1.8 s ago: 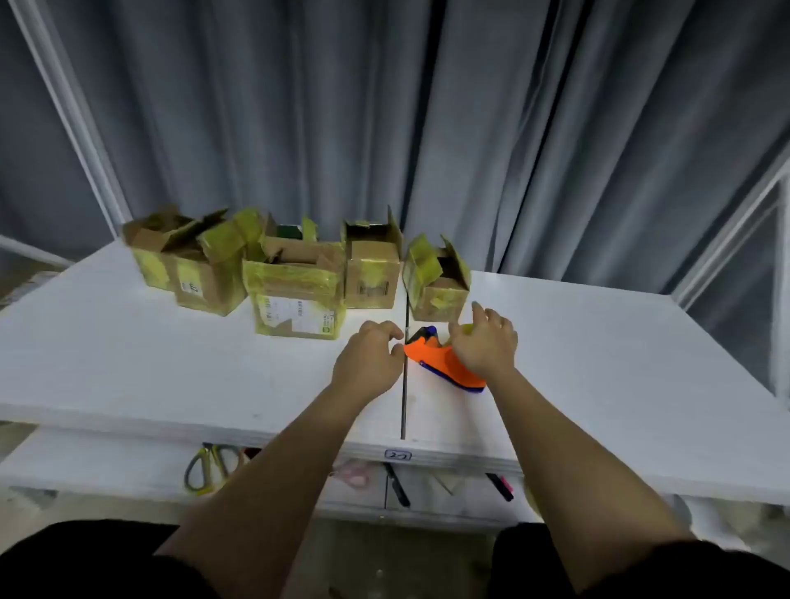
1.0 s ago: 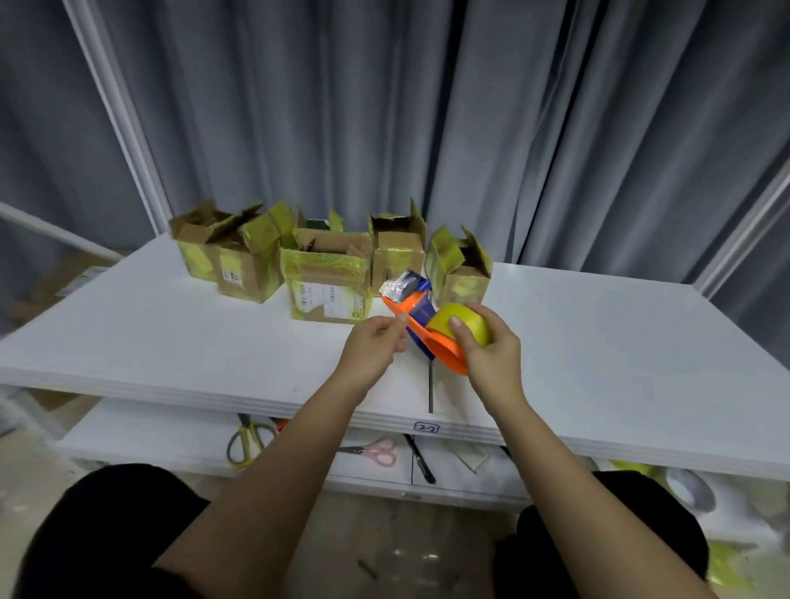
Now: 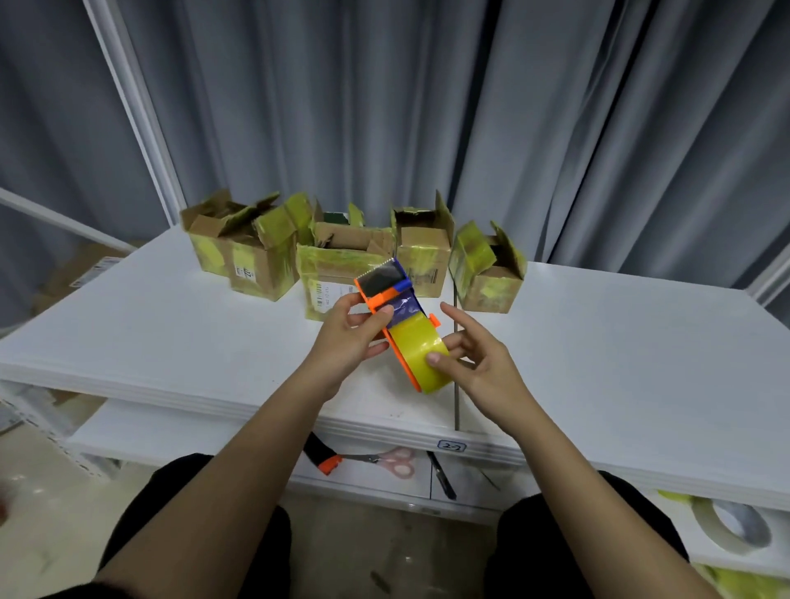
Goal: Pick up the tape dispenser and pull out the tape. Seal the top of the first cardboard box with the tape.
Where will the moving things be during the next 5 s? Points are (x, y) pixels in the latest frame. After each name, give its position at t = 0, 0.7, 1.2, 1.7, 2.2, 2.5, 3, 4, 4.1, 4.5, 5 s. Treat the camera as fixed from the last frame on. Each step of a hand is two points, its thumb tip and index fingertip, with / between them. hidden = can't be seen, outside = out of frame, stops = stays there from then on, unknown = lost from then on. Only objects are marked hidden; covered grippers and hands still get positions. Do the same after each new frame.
orange and blue tape dispenser: (404, 325) (416, 302) (412, 310) (412, 321) (433, 336) (447, 327) (463, 332) (430, 315) (430, 309) (445, 292) (475, 279)
cardboard box with yellow tape and large white shipping label: (339, 272) (339, 272) (339, 272) (339, 272) (339, 272) (339, 272) (339, 272) (339, 272) (339, 272) (339, 272) (392, 301)
left hand: (389, 306)/(379, 297) (413, 296)/(393, 262) (385, 279)/(385, 283) (372, 278)/(375, 286) (401, 283)/(403, 288) (406, 273)/(409, 275) (403, 297)/(391, 290) (354, 292)/(362, 273) (342, 286)/(350, 271) (346, 272)/(335, 242) (379, 302)/(379, 293)
right hand: (428, 353)/(439, 304) (430, 326)/(429, 298) (424, 346)/(421, 302) (431, 370)/(431, 307) (447, 324)/(423, 329) (451, 350)/(434, 330) (471, 333)/(455, 313) (427, 333)/(435, 303) (431, 330)/(436, 301) (449, 316)/(455, 288) (476, 304)/(490, 275)

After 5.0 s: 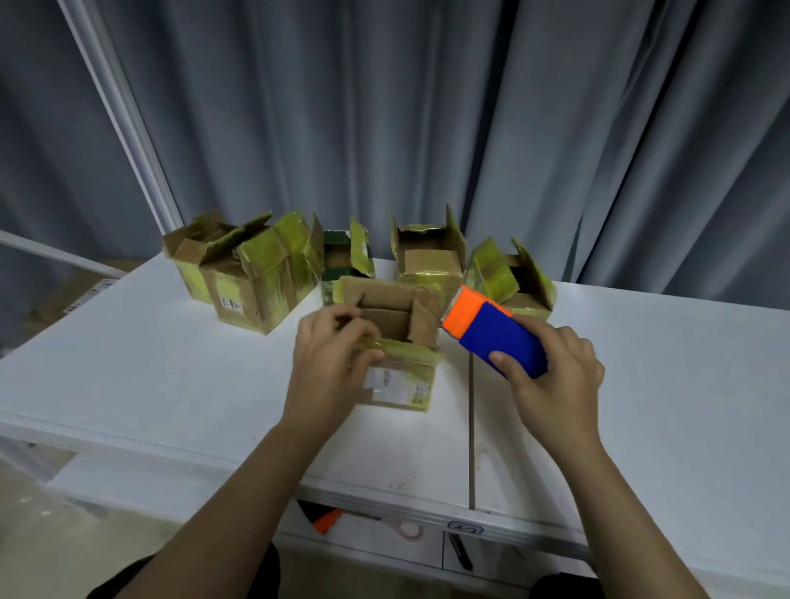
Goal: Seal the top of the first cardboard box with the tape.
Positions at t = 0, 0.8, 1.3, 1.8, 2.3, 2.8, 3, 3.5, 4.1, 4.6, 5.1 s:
orange and blue tape dispenser: (494, 332) (540, 317) (532, 318) (532, 322) (536, 318) (526, 329) (515, 326) (456, 315) (435, 314) (426, 322) (432, 320)
cardboard box with yellow tape and large white shipping label: (390, 350) (432, 385) (434, 379) (441, 384) (438, 383) (430, 388) (428, 389) (419, 389) stops
left hand: (375, 348)/(375, 338) (420, 384)/(400, 359) (422, 349)/(393, 313) (475, 377)/(460, 359) (457, 358)/(434, 324) (409, 360)/(432, 351) (412, 368)/(419, 347) (423, 374)/(385, 314) (387, 366)/(362, 345) (358, 332)/(356, 329) (369, 339)/(374, 341)
right hand: (495, 351)/(514, 315) (544, 336)/(561, 305) (527, 345)/(524, 329) (526, 344)/(525, 330) (532, 341)/(530, 326) (531, 331)/(557, 310) (530, 311)/(544, 303) (447, 275)/(457, 277) (411, 280)/(430, 282) (403, 292)/(419, 291) (413, 289)/(426, 289)

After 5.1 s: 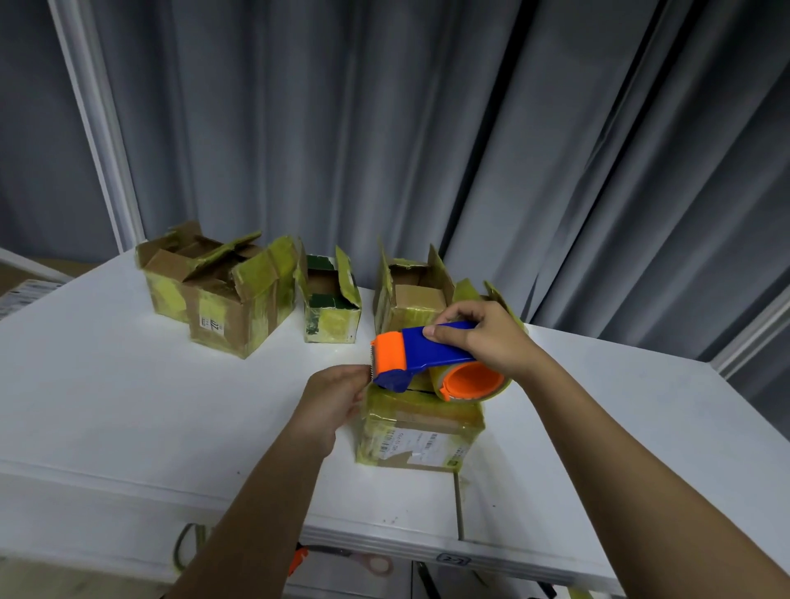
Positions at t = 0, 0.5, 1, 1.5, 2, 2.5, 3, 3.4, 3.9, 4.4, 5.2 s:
orange and blue tape dispenser: (437, 358) (439, 357) (434, 352) (429, 351) (463, 341) (453, 356) (449, 361) stops
left hand: (371, 371)/(376, 374) (364, 351)/(374, 360) (362, 341)/(365, 350) (347, 339)/(351, 346) (337, 347)/(338, 356) (332, 355)/(336, 370) (348, 368)/(342, 394) (353, 364)/(349, 384) (342, 355)/(342, 370) (356, 365)/(348, 382) (356, 376)/(359, 366)
right hand: (423, 328)/(431, 329) (427, 324)/(443, 320) (436, 329)/(437, 322) (437, 318)/(435, 323) (469, 314)/(473, 303) (455, 326)/(461, 322) (451, 332)/(455, 327) (453, 332)/(459, 327) (458, 329)/(463, 328) (457, 330)/(462, 327) (443, 333)/(451, 331)

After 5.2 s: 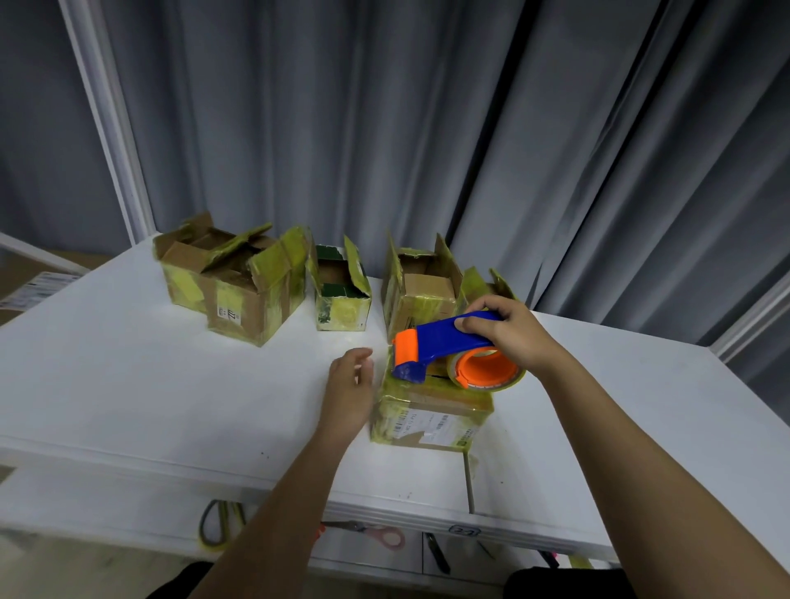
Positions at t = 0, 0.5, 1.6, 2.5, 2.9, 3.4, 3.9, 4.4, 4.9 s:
orange and blue tape dispenser: (457, 347) (460, 348) (501, 349) (497, 368) (530, 370) (571, 377) (565, 380) (567, 393) (585, 411)
cardboard box with yellow tape and large white shipping label: (430, 411) (433, 410) (435, 404) (434, 408) (440, 408) (439, 404) (436, 402) (436, 402) (457, 401)
left hand: (370, 361)/(372, 352) (431, 374)/(387, 324) (441, 403)/(421, 339) (463, 412)/(435, 338) (460, 412)/(433, 339) (464, 410)/(434, 344) (469, 409)/(432, 337) (456, 404)/(433, 329) (457, 377)/(457, 323)
right hand: (454, 319)/(461, 317) (457, 321)/(465, 308) (508, 348)/(491, 315) (504, 376)/(495, 340) (533, 365)/(520, 340) (574, 372)/(555, 346) (570, 380)/(551, 344) (565, 392)/(546, 358) (577, 419)/(571, 370)

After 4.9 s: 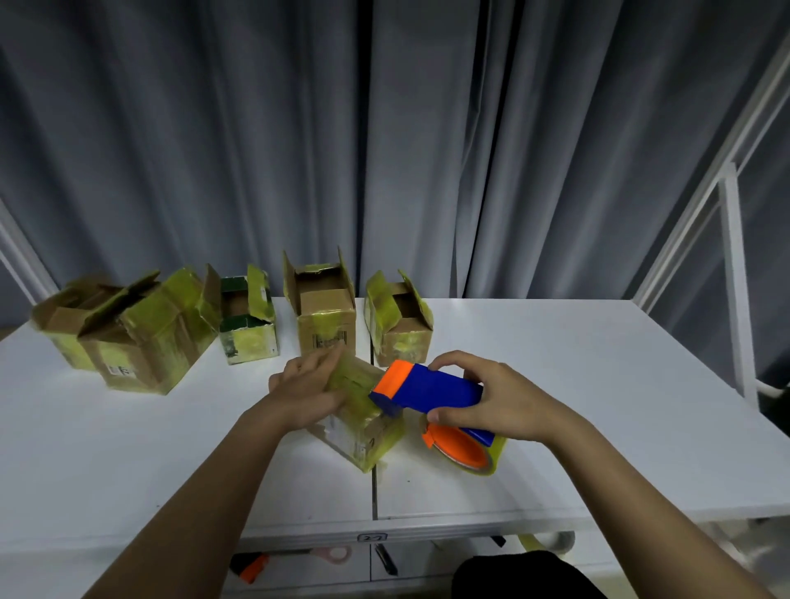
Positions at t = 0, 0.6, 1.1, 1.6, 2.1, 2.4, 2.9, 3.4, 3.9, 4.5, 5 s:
orange and blue tape dispenser: (441, 406) (455, 412) (455, 399) (454, 403) (457, 407) (454, 426) (454, 426) (456, 431) (454, 432) stops
cardboard box with yellow tape and large white shipping label: (353, 413) (373, 416) stops
left hand: (345, 391)/(343, 337) (374, 399)/(393, 350) (374, 392)/(355, 339) (372, 395)/(358, 342) (372, 393)/(356, 341) (370, 400)/(360, 347) (373, 403)/(364, 349) (402, 380)/(355, 346) (380, 348)/(350, 362) (378, 386)/(382, 371) (382, 383)/(379, 362)
right hand: (429, 416)/(429, 367) (440, 405)/(433, 366) (440, 388)/(435, 355) (434, 399)/(430, 359) (441, 410)/(435, 370) (438, 424)/(433, 387) (436, 421)/(430, 385) (437, 430)/(433, 391) (443, 438)/(437, 396) (441, 438)/(436, 397) (435, 432)/(436, 393)

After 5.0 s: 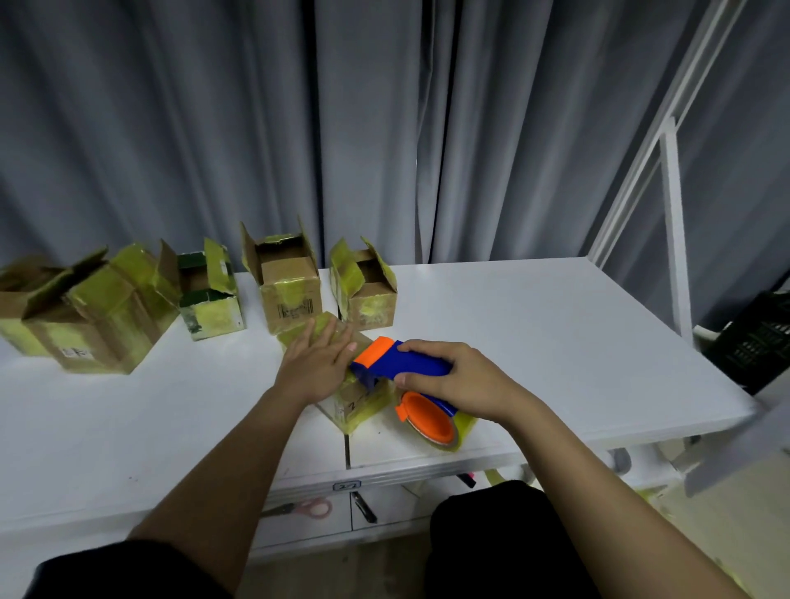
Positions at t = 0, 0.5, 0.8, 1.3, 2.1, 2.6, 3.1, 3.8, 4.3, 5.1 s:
orange and blue tape dispenser: (413, 383) (430, 400) (428, 408) (427, 432) (423, 445) (438, 458) (432, 465) (453, 444) (449, 440) (428, 473)
left hand: (348, 343)/(345, 326) (354, 342)/(354, 321) (356, 341)/(356, 320) (364, 339)/(357, 324) (360, 352)/(359, 347) (357, 348)/(358, 328) (375, 367)/(358, 332) (366, 380)/(358, 327) (365, 382)/(358, 328) (383, 373)/(361, 327)
right hand: (396, 377)/(396, 344) (416, 394)/(419, 360) (408, 406)/(415, 367) (405, 438)/(413, 390) (419, 433)/(418, 393) (434, 434)/(431, 392) (424, 437)/(417, 406) (452, 420)/(442, 387) (451, 409)/(438, 382) (429, 455)/(427, 417)

